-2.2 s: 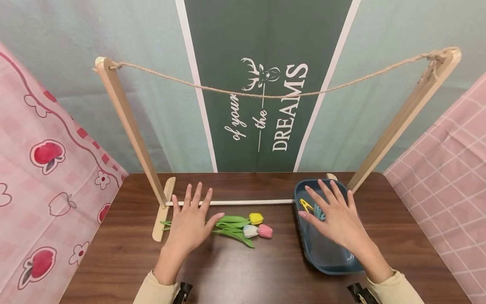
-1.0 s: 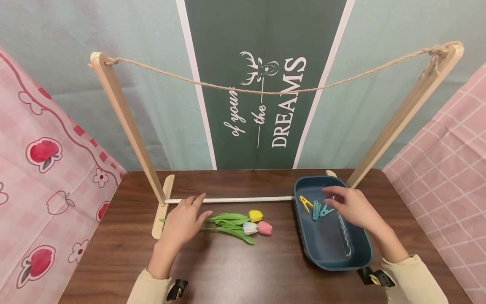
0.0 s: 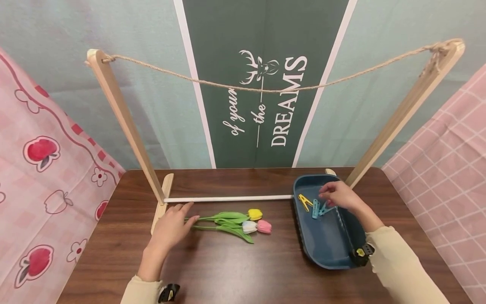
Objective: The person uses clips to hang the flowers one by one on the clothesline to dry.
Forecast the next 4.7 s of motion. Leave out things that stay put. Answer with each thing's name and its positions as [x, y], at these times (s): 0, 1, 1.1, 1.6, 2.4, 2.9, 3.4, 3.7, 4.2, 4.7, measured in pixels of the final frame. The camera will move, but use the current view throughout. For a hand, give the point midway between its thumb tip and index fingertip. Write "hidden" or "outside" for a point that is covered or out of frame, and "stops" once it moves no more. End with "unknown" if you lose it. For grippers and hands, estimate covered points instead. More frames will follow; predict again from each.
light blue clothespin: [315, 209] [315, 209] [315, 209] [317, 209] [317, 200] [315, 195] [300, 194] [286, 197] [270, 205] [264, 206]
left hand: [198, 211] [198, 216] [198, 216] [197, 215] [199, 217] [213, 216] [225, 218] [235, 218] [254, 220] [261, 219]
right hand: [327, 197] [323, 202] [323, 203] [326, 204] [331, 198] [330, 195] [314, 194] [301, 198] [284, 205] [279, 208]

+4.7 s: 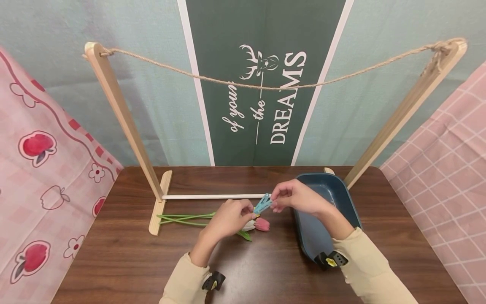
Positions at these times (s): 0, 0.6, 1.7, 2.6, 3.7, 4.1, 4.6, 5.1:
light blue clothespin: [263, 203] [261, 200] [259, 199] [259, 199] [261, 197] [263, 197] [268, 194] [270, 193]
left hand: [260, 217] [256, 210] [253, 208] [254, 207] [256, 204] [250, 204] [235, 202] [213, 207]
right hand: [277, 206] [276, 204] [272, 199] [272, 199] [276, 198] [278, 197] [283, 194] [285, 195]

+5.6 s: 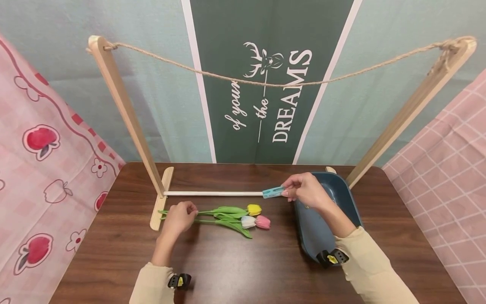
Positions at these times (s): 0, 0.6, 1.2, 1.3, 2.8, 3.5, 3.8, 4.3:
pale blue-white tulip: [216, 221] [216, 221] [215, 222] [215, 222] [210, 191] [217, 188] [220, 186] [220, 183]
left hand: [199, 215] [196, 221] [197, 222] [197, 221] [208, 182] [219, 181] [222, 181] [222, 178]
right hand: [289, 194] [290, 194] [293, 194] [293, 194] [296, 194] stops

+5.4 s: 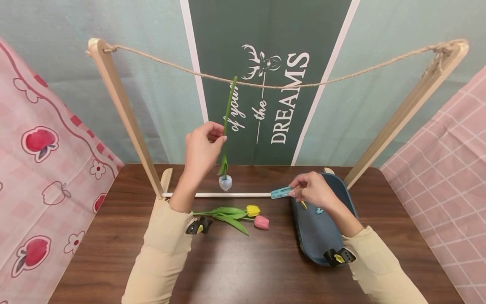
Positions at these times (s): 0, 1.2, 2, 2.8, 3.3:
light blue clothespin: [282, 193] [282, 181] [279, 139] [268, 111] [264, 96]
pale blue-white tulip: [225, 138] [231, 126] stops
left hand: [228, 133] [234, 120] stops
right hand: [297, 194] [297, 182] [296, 137] [286, 107] [281, 91]

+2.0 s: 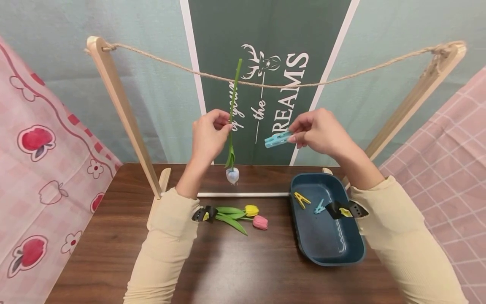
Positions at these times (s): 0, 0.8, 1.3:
light blue clothespin: [278, 139] [268, 111] [263, 96]
right hand: [295, 137] [286, 107] [281, 91]

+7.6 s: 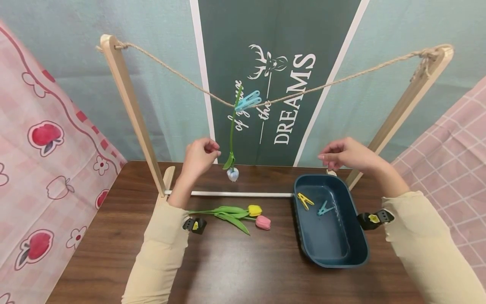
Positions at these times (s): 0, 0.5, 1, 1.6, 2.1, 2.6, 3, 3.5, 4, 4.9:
left hand: [222, 150] [215, 159] [212, 170] [209, 180] [208, 187] [208, 189] stops
right hand: [327, 160] [326, 176] [325, 190] [321, 200] [320, 204] [319, 206] [319, 207] [320, 207] [322, 206] [328, 198]

